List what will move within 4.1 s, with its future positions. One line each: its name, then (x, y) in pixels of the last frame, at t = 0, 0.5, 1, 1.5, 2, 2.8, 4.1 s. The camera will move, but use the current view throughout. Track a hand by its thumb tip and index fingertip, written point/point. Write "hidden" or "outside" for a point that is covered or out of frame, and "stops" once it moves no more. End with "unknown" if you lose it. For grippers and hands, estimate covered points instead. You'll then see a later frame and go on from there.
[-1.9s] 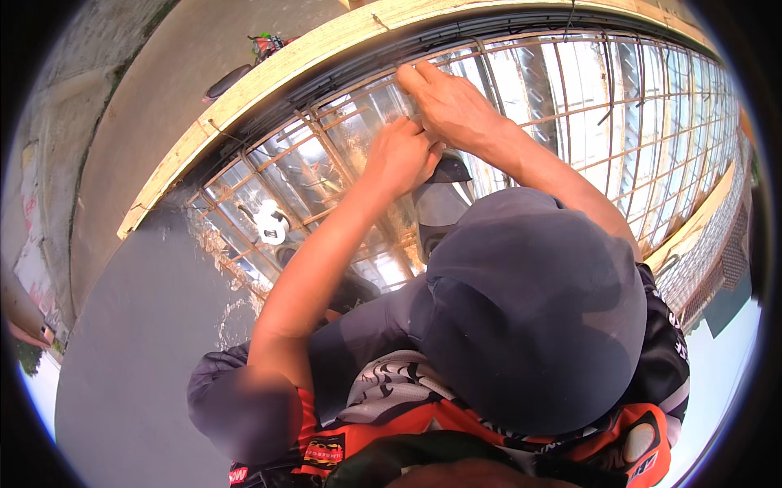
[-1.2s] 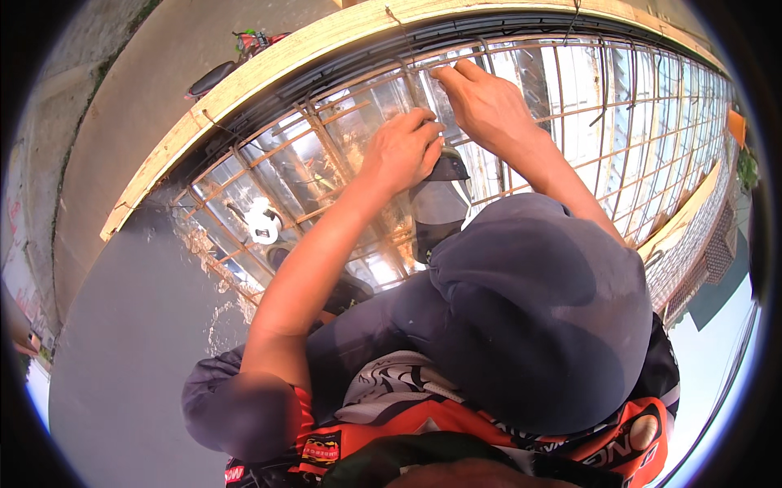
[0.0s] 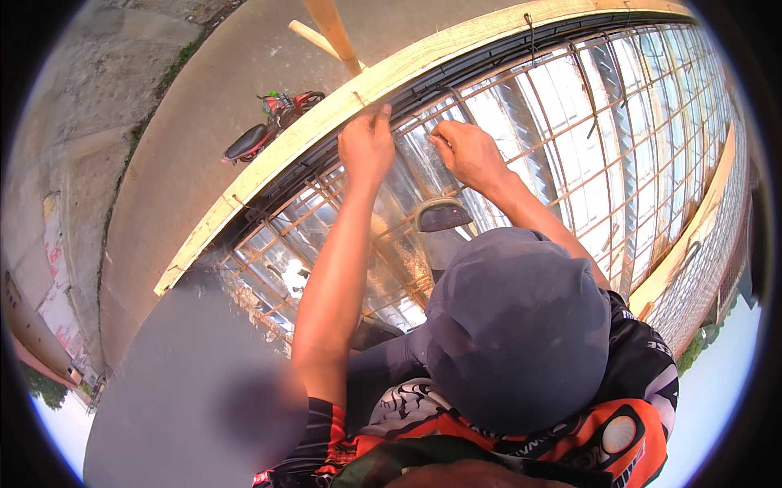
left hand: (387, 108)/(380, 113) (386, 126)/(375, 125) (456, 82)/(445, 67) (485, 35)/(455, 24) (485, 37)/(453, 29) stops
right hand: (435, 140)/(440, 135) (445, 141)/(450, 137) (527, 46)/(530, 40) (527, 55)/(526, 51) (525, 58)/(526, 52) (525, 51)/(521, 46) (522, 54)/(525, 61)

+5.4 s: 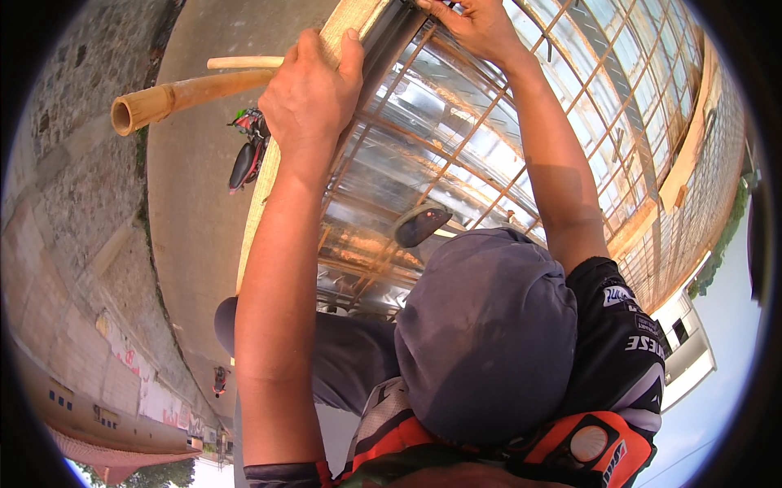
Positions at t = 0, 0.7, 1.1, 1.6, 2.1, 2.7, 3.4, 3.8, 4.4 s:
right hand: (423, 2)/outside (441, 19)/(426, 4) (412, 26)/(417, 10) (406, 9)/(426, 11) (427, 9)/(430, 10) outside (408, 20)/(425, 1) (396, 9)/(421, 8) (417, 6)/(428, 6)

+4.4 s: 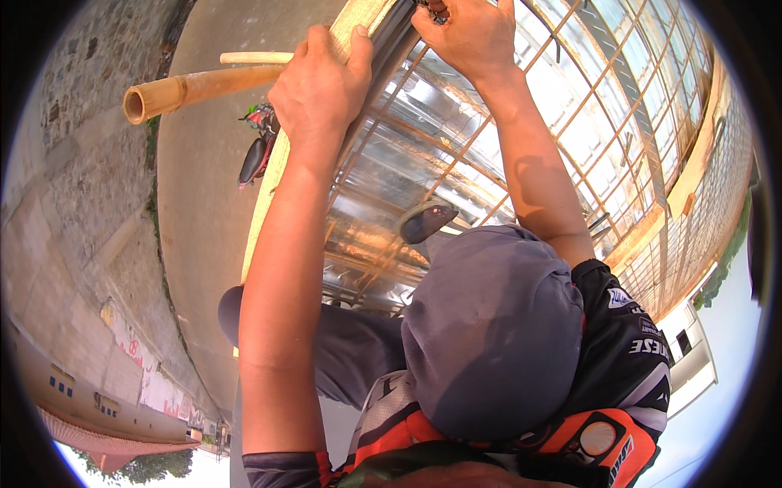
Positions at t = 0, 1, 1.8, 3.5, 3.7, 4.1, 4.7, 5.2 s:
dark twisted tie wire: (429, 9) outside outside outside outside outside outside outside
right hand: (425, 5)/(436, 5) (434, 1)/outside (413, 13)/(410, 9) outside (428, 1)/outside outside (402, 14)/(411, 8) (398, 35)/(411, 16)

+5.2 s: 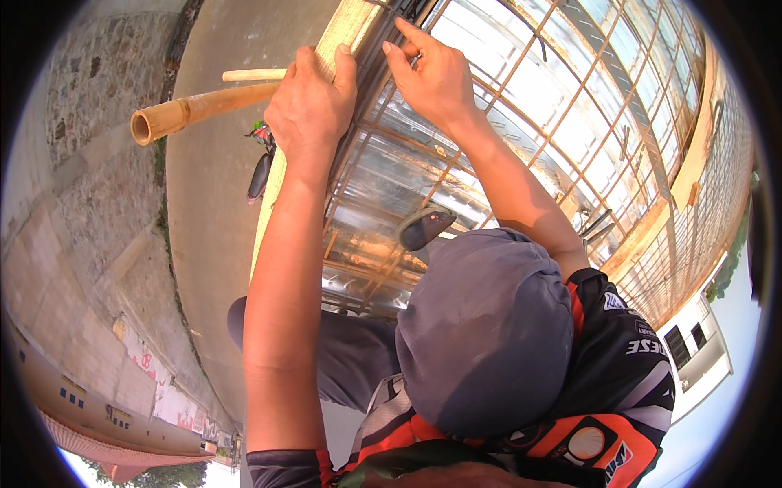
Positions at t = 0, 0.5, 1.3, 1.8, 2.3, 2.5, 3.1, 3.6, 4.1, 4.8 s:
right hand: (382, 49)/(394, 29) (383, 23)/(395, 32) (404, 6)/(410, 2) outside/(407, 13) (395, 12)/(402, 30) (394, 5)/(400, 22) (395, 21)/(401, 25) (405, 25)/(409, 22) (403, 28)/(414, 28) (398, 37)/(419, 32)

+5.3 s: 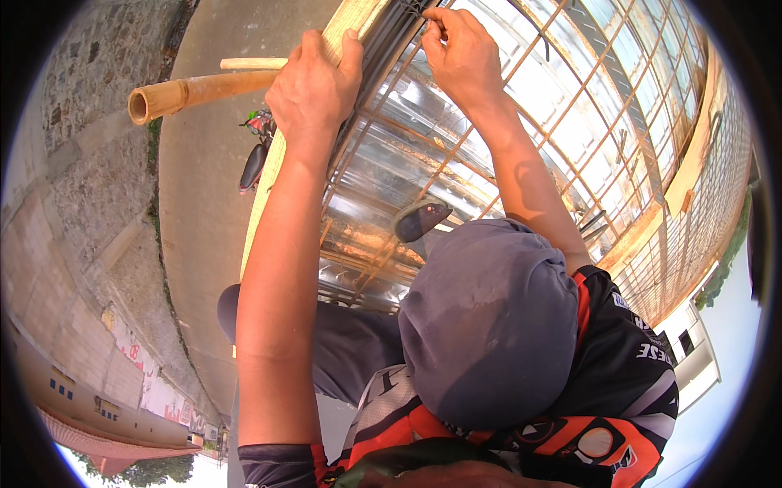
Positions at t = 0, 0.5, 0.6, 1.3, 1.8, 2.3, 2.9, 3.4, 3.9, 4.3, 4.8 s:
dark twisted tie wire: (413, 7) (412, 11) (411, 11) hidden hidden hidden (404, 18) (395, 1) outside hidden hidden
right hand: (427, 27)/(429, 9) (416, 30)/(402, 25) (415, 34)/(401, 29) (428, 11)/outside outside (399, 5)/outside (386, 26)/(411, 21) (385, 25)/(389, 35) outside/(416, 2) (372, 4)/outside outside

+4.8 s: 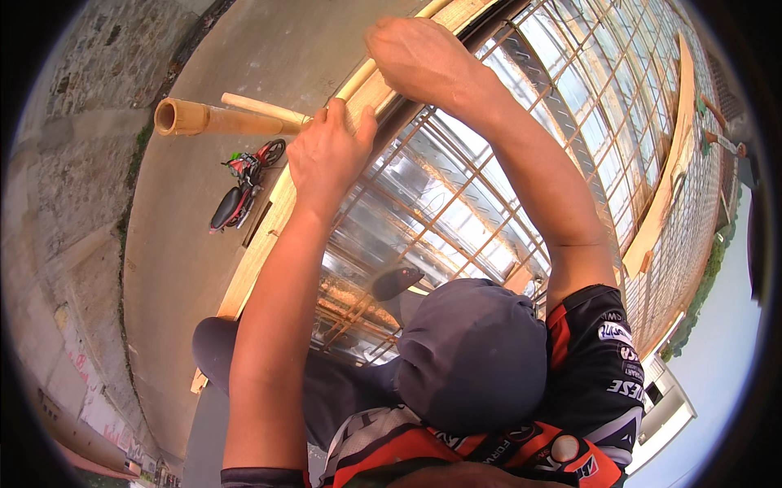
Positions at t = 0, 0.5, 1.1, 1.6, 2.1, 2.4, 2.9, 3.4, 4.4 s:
left hand: (368, 111)/(338, 117) (363, 104)/(334, 111) (357, 105)/(328, 114) (359, 105)/(330, 114) (378, 111)/(338, 110) (367, 125)/(324, 94) (315, 169)/(284, 152) (319, 169)/(285, 160) (322, 167)/(289, 153)
right hand: (384, 65)/(390, 63) (513, 146)/(520, 153) (491, 141)/(491, 136) (434, 121)/(436, 112) (438, 115)/(439, 111) (455, 86)/(459, 84) outside (455, 80)/(460, 79) (441, 109)/(439, 110)

